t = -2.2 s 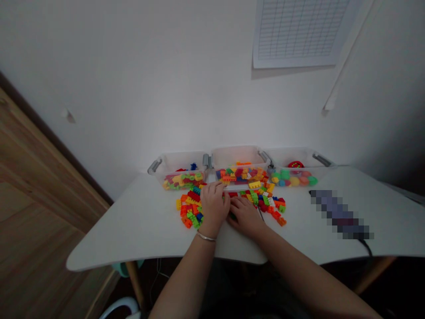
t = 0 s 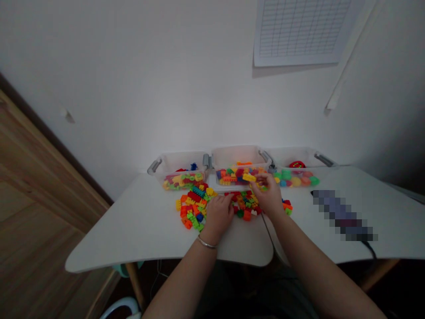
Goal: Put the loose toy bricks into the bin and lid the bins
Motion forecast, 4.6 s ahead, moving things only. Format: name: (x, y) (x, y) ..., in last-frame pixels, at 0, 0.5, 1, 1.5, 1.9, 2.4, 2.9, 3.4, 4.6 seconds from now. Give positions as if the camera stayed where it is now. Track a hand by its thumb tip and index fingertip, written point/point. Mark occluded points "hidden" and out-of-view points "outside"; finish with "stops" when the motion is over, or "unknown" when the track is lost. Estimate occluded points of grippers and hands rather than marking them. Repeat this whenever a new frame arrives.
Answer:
yellow toy brick: (249, 177) (250, 154) hidden hidden hidden hidden hidden hidden hidden
orange toy brick: (247, 215) (247, 215) (247, 215) (246, 214) (245, 213) (244, 211) (245, 210) (251, 199) (248, 165)
left hand: (230, 205)/(233, 195) (236, 209)/(241, 205) (236, 209)/(242, 206) (236, 209)/(241, 205) (236, 209)/(239, 206) stops
right hand: (251, 182)/(254, 178) (252, 156)/(255, 154) (250, 160)/(250, 158) (246, 206)/(243, 199) (243, 206)/(242, 201) (243, 214)/(239, 205) (244, 212)/(242, 206) (249, 202)/(246, 196) (247, 161)/(245, 165)

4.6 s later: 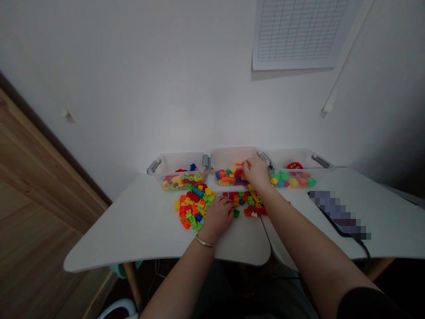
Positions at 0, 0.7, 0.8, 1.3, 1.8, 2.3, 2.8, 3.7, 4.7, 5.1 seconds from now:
yellow-orange toy brick: hidden hidden hidden hidden hidden (239, 202) (240, 203) (259, 164) hidden hidden
right hand: (246, 162)/(243, 166) (246, 182)/(244, 174) (245, 193)/(243, 185) (245, 207)/(245, 196) (244, 209)/(242, 201) (244, 207)/(242, 203) (240, 207)/(238, 200) (256, 166)/(252, 159) (253, 162)/(250, 156) (248, 200)/(247, 189)

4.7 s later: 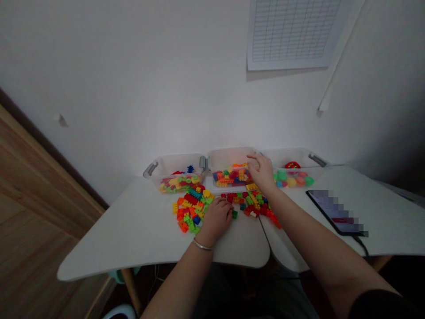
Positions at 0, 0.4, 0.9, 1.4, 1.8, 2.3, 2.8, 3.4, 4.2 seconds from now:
teal toy brick: (242, 206) (242, 206) (242, 205) (242, 206) (247, 202) (248, 194) (256, 156) hidden hidden
right hand: (249, 163)/(247, 157) (245, 202)/(244, 191) (243, 208)/(241, 198) (242, 208)/(240, 202) (244, 204)/(241, 197) (246, 196)/(244, 192) (254, 157)/(250, 156) (242, 161)/(242, 164) (245, 209)/(243, 196)

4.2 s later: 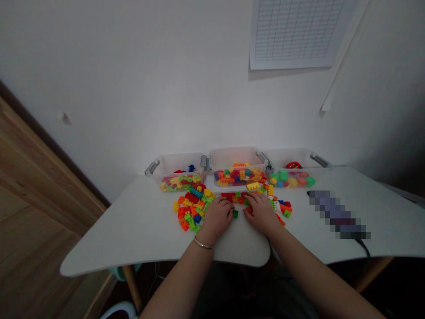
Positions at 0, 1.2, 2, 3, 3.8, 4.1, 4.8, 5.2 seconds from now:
lime green toy brick: hidden (245, 203) (251, 199) (250, 160) hidden hidden hidden hidden
right hand: (247, 208)/(244, 195) (246, 205)/(244, 203) (247, 198)/(246, 195) (248, 160)/(249, 157) (246, 195)/(246, 183) (246, 203)/(246, 193) (243, 205)/(242, 202) (241, 207)/(238, 201)

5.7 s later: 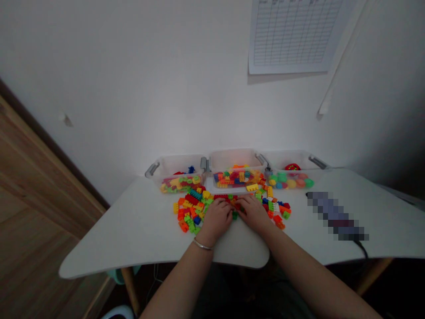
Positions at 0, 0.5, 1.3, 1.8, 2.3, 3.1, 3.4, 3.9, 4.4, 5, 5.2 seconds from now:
small orange toy brick: (238, 206) (248, 201) hidden hidden hidden hidden hidden hidden hidden hidden hidden
orange toy brick: hidden hidden hidden hidden hidden hidden hidden (244, 208) (245, 202) (253, 157) (248, 156)
right hand: (238, 209)/(235, 205) (242, 199)/(240, 196) (242, 161)/(241, 157) (240, 164)/(238, 161) (246, 203)/(248, 189) (242, 208)/(243, 201) (240, 210)/(243, 202) (240, 214)/(242, 207) (243, 204)/(242, 199) (250, 160)/(249, 155) (248, 158)/(243, 155)

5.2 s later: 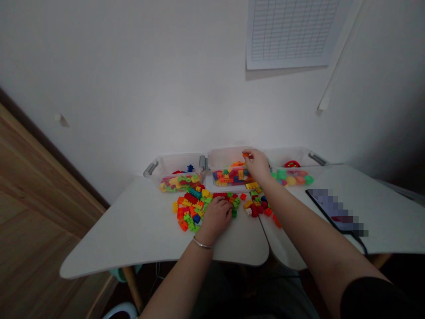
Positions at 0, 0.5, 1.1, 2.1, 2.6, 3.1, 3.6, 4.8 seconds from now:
pile of colorful toy bricks: (224, 204) (224, 204) (224, 204) (228, 202) (233, 203) (233, 206) stops
left hand: (231, 210)/(235, 209) (231, 210)/(234, 208) (230, 209)/(236, 203) (219, 207)/(210, 196) (235, 203)/(229, 191) (197, 196)/(187, 187) (216, 202)/(204, 194) (213, 202)/(208, 193)
right hand: (246, 156)/(242, 154) (250, 168)/(248, 159) (270, 198)/(273, 192) (257, 202)/(260, 194) (254, 206)/(256, 196) (257, 205)/(259, 195) (253, 206)/(254, 197) (237, 232)/(231, 215)

